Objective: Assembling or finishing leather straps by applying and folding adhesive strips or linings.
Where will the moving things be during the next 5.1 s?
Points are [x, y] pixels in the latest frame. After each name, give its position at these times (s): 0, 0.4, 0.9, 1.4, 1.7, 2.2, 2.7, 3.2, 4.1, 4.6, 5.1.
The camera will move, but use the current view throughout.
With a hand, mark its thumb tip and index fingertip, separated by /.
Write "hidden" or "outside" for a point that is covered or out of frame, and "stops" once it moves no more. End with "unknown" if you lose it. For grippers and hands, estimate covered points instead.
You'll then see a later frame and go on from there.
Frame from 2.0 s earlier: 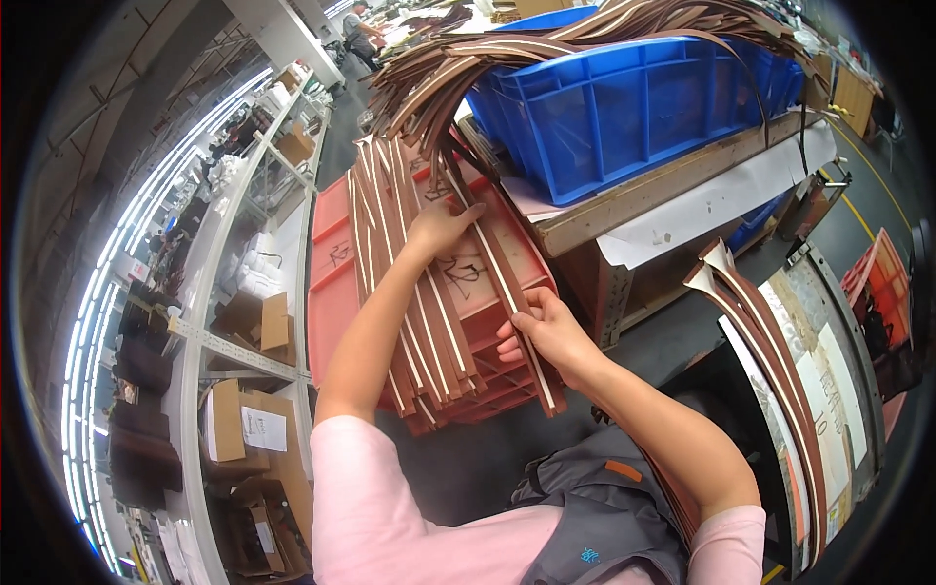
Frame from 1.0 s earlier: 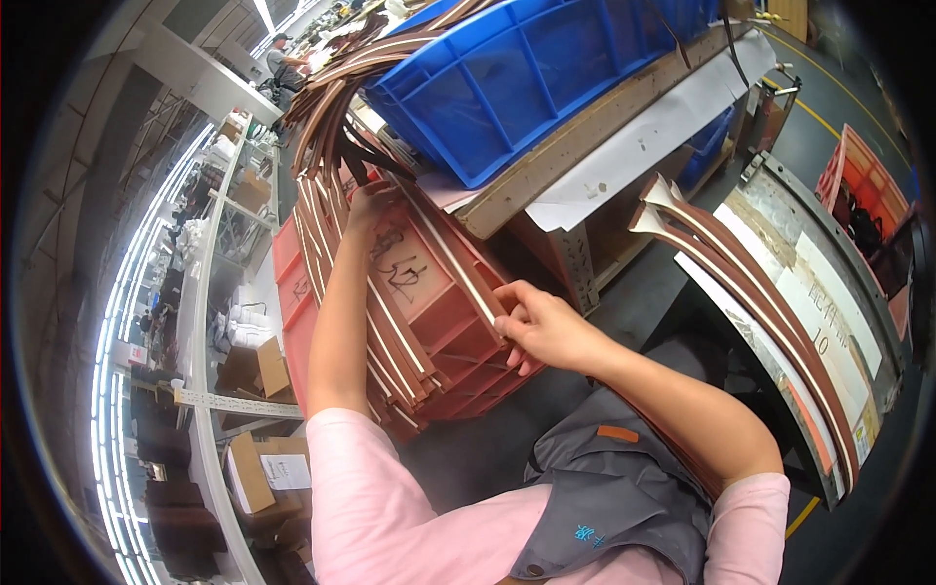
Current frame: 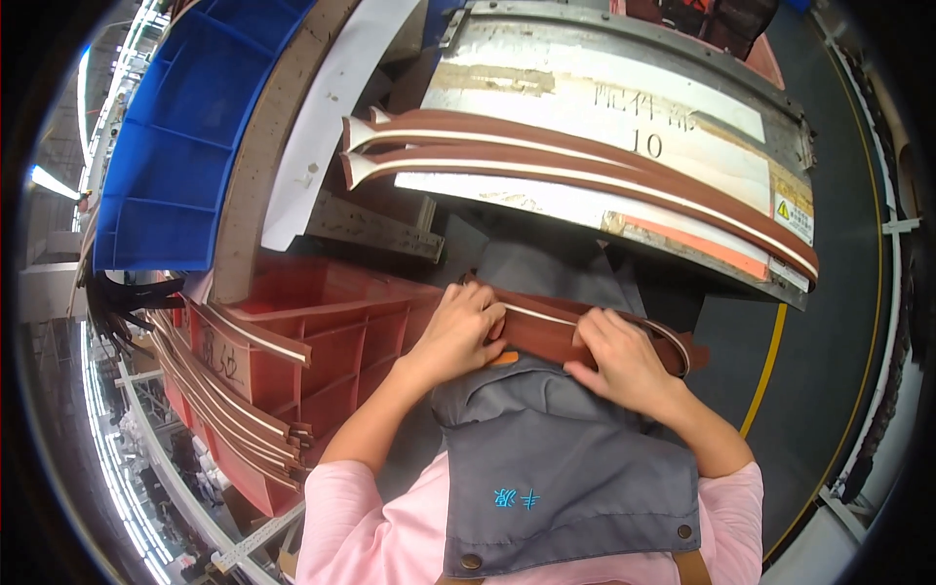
brown leather strap with white stripe: [547, 325] [580, 499] [587, 245] [568, 224] [508, 152] [621, 275] [607, 263] [652, 262] [673, 255] [672, 254] [660, 263]
left hand: [501, 343]/[497, 320] [311, 456]/[314, 384] [594, 164]/[634, 143] [619, 73]/[665, 60] [643, 67]/[674, 60] [625, 88]/[652, 77] [642, 89]/[657, 78] [650, 95]/[669, 74] [661, 102]/[681, 77] stops
right hand: [572, 362]/[584, 342] [754, 517]/[779, 470] [711, 235]/[703, 193] [680, 109]/[672, 90] [679, 107]/[671, 88] [687, 94]/[672, 75] [681, 99]/[675, 70] [683, 104]/[680, 77] [699, 102]/[695, 79] stops

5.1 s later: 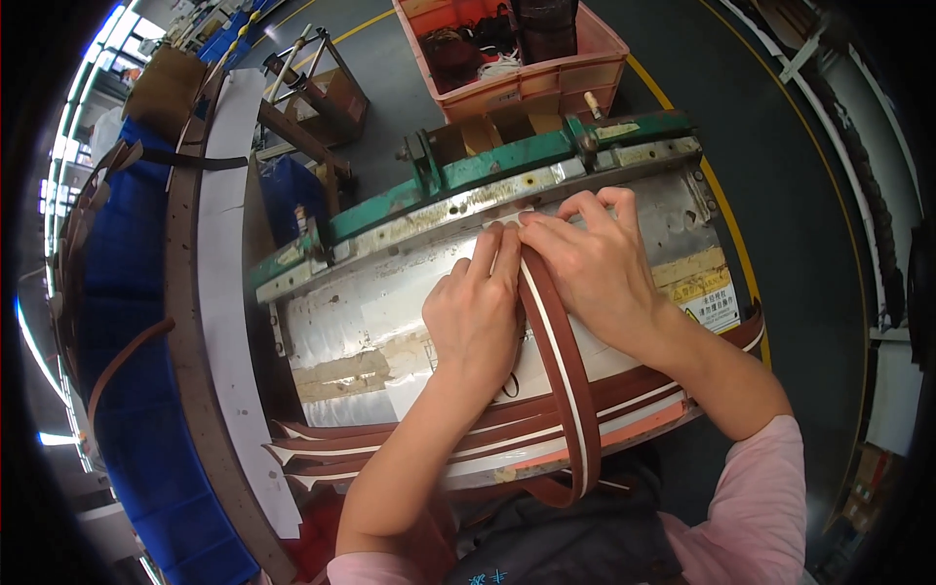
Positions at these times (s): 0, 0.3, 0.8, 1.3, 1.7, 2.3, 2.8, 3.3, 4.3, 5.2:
brown leather strap with white stripe: [579, 431] [570, 450] [606, 507] [618, 532] [552, 550] [461, 406] [477, 409] stops
brown leather strap with white stripe: hidden hidden hidden hidden hidden [522, 487] [505, 485] [497, 489] [548, 461] [603, 425]
left hand: [501, 282]/[509, 229] [508, 291]/[525, 229] [478, 294]/[480, 297] [456, 447]/[462, 440] [401, 509]/[402, 504] [279, 458]/[272, 450] [493, 494]/[479, 475] [490, 505]/[481, 495] [519, 366]/[547, 320] [488, 284]/[504, 248]
right hand: [544, 257]/[531, 232] [549, 226]/[547, 203] [502, 298]/[505, 278] [504, 395]/[480, 405] [517, 574]/[488, 534] [737, 314]/[732, 266] [521, 497]/[511, 481] [518, 501]/[512, 495] [579, 351]/[557, 332] [546, 258]/[519, 239]

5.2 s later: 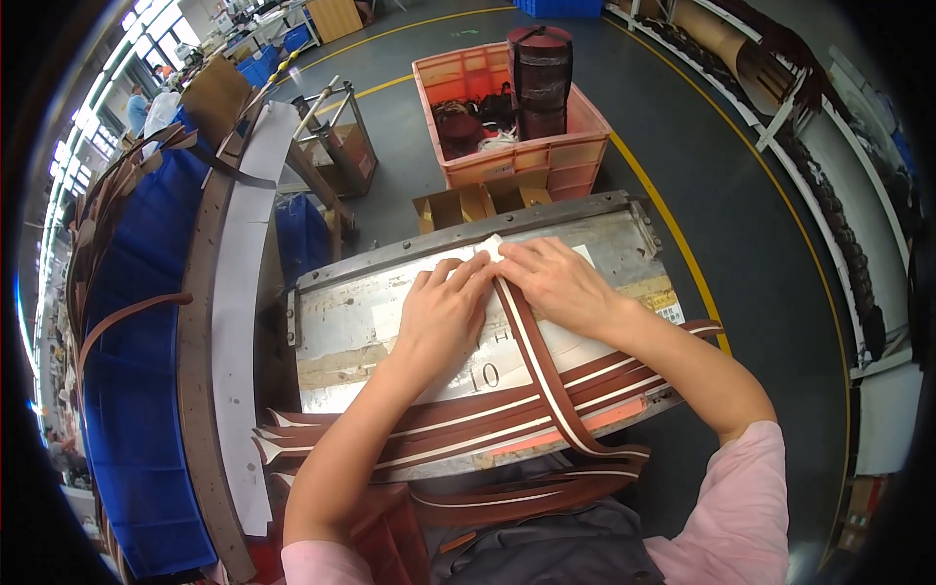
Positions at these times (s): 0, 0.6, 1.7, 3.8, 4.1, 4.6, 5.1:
brown leather strap with white stripe: [570, 424] [584, 425] [585, 411] [580, 393] stops
left hand: [476, 301]/[490, 272] [485, 281]/[489, 260] [501, 285]/[511, 259] [499, 277]/[502, 256] stops
right hand: [523, 285]/[503, 268] [517, 287]/[503, 252] [539, 265]/[526, 246] [531, 268]/[524, 253] stops

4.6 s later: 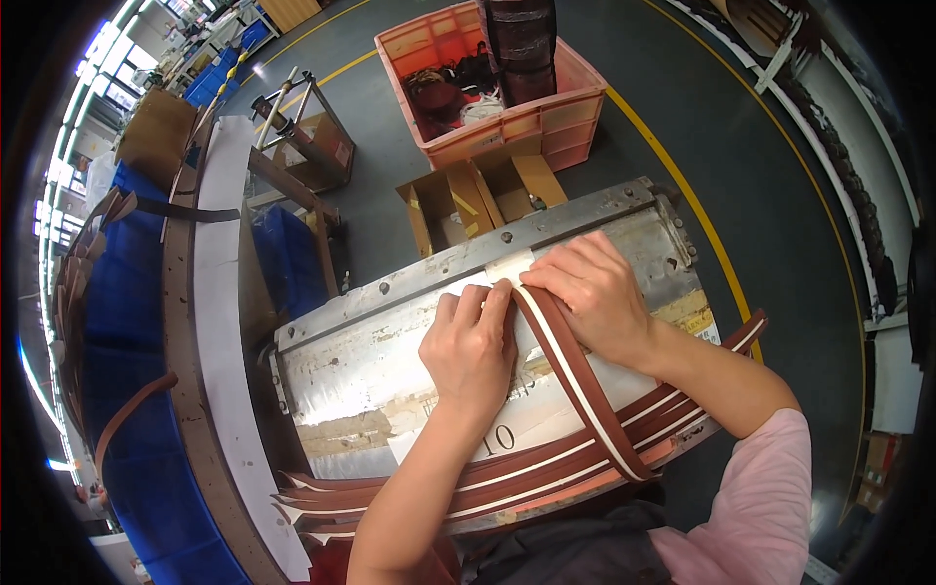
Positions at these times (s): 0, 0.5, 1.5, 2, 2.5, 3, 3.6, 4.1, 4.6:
brown leather strap with white stripe: [614, 446] [608, 442] [656, 456] [646, 491] [618, 482] [634, 466] [623, 479] [474, 454] [456, 416]
left hand: [499, 311]/[509, 283] [498, 309]/[508, 286] [444, 373]/[444, 347] [456, 497]/[469, 475] [452, 483]/[464, 468] [451, 464]/[466, 447] [474, 486]/[469, 481] [227, 526]/[226, 520] [282, 521]/[271, 512]
right hand: [540, 292]/[534, 278] [542, 292]/[533, 277] [554, 350]/[567, 332] [492, 494]/[503, 466] [470, 475]/[480, 458] [471, 464]/[474, 446] [491, 487]/[493, 484] [738, 440]/[736, 420] [691, 359]/[692, 319]

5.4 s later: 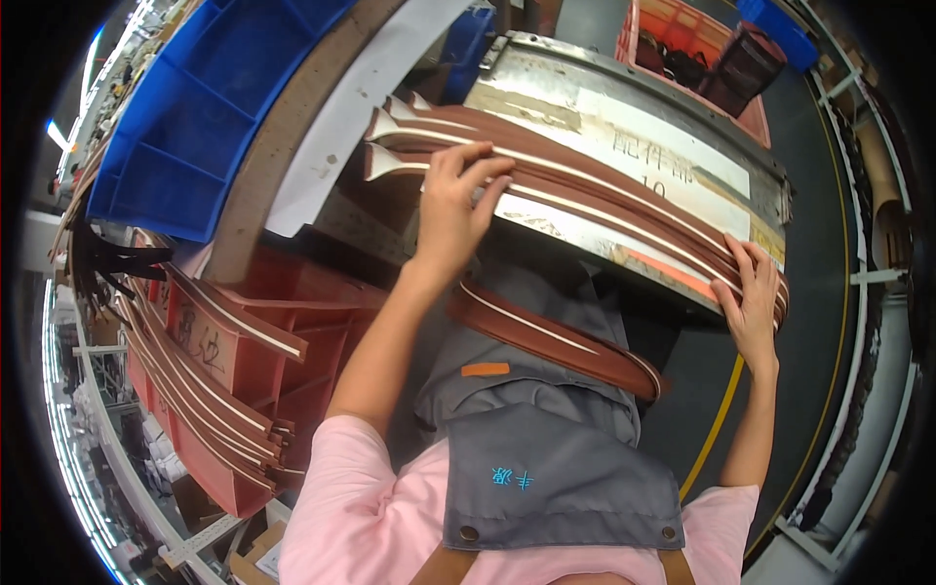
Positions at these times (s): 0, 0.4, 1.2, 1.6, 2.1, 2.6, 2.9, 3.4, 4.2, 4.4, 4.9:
brown leather strap with white stripe: [600, 181] [619, 202] [619, 202] [619, 202] hidden hidden hidden hidden hidden hidden hidden
brown leather strap with white stripe: [553, 339] [537, 335] [625, 420] [631, 242] [640, 290] [651, 274] [633, 265] [639, 267] [647, 263] [652, 260] [660, 257]
left hand: [503, 182]/[507, 164] [499, 333]/[493, 310] [493, 422]/[530, 335] [560, 6]/outside [668, 238]/[708, 216] [665, 147]/[682, 134] [681, 158]/[700, 145] [689, 160]/[696, 149] [690, 157]/[706, 147] [691, 159]/[702, 149] [681, 163]/[703, 148]
right hand: [717, 283]/[732, 239] [547, 364]/[554, 338] [729, 440]/[777, 413] [666, 421]/[655, 383] [686, 177]/[674, 147] [693, 167]/[692, 143] [704, 186]/[712, 154] [712, 171]/[714, 153] stops

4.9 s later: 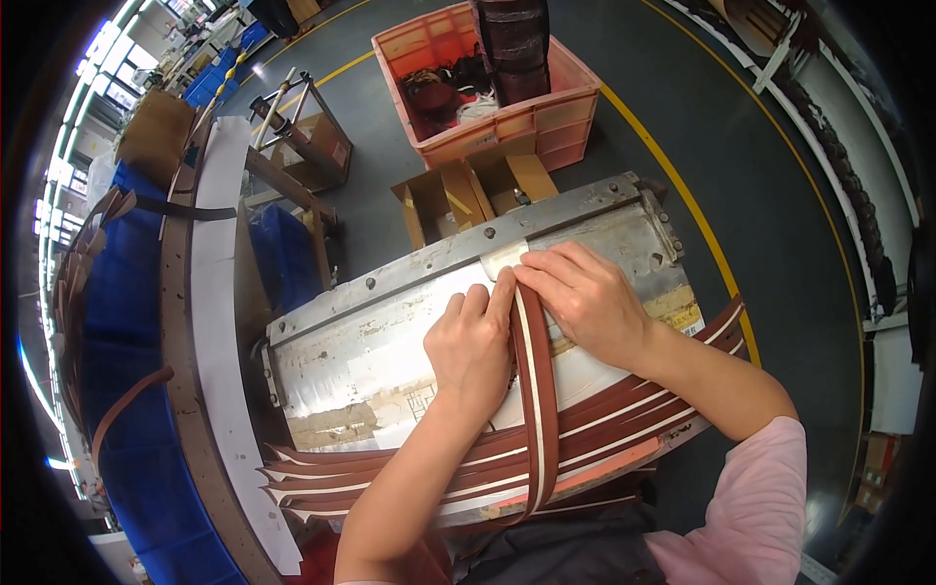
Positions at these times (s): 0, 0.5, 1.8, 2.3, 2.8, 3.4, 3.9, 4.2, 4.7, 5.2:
brown leather strap with white stripe: [541, 446] [525, 451] [522, 460] [553, 463] [512, 567] [508, 554] [507, 555] [511, 542] [407, 569] [448, 430]
left hand: [500, 310]/[509, 269] [495, 310]/[505, 266] [491, 306]/[507, 263] [493, 312]/[536, 264] [411, 462]/[440, 417] [413, 474]/[413, 470] [419, 485]/[428, 475] [433, 474]/[436, 470] [185, 534]/[179, 515] [272, 475]/[271, 469]
right hand: [545, 295]/[525, 267] [545, 294]/[526, 267] [547, 291]/[530, 266] [536, 227]/[537, 217] [485, 450]/[510, 423] [439, 454]/[443, 448] [432, 486]/[438, 476] [455, 466]/[455, 450] [590, 557]/[563, 491] [740, 313]/[720, 277]

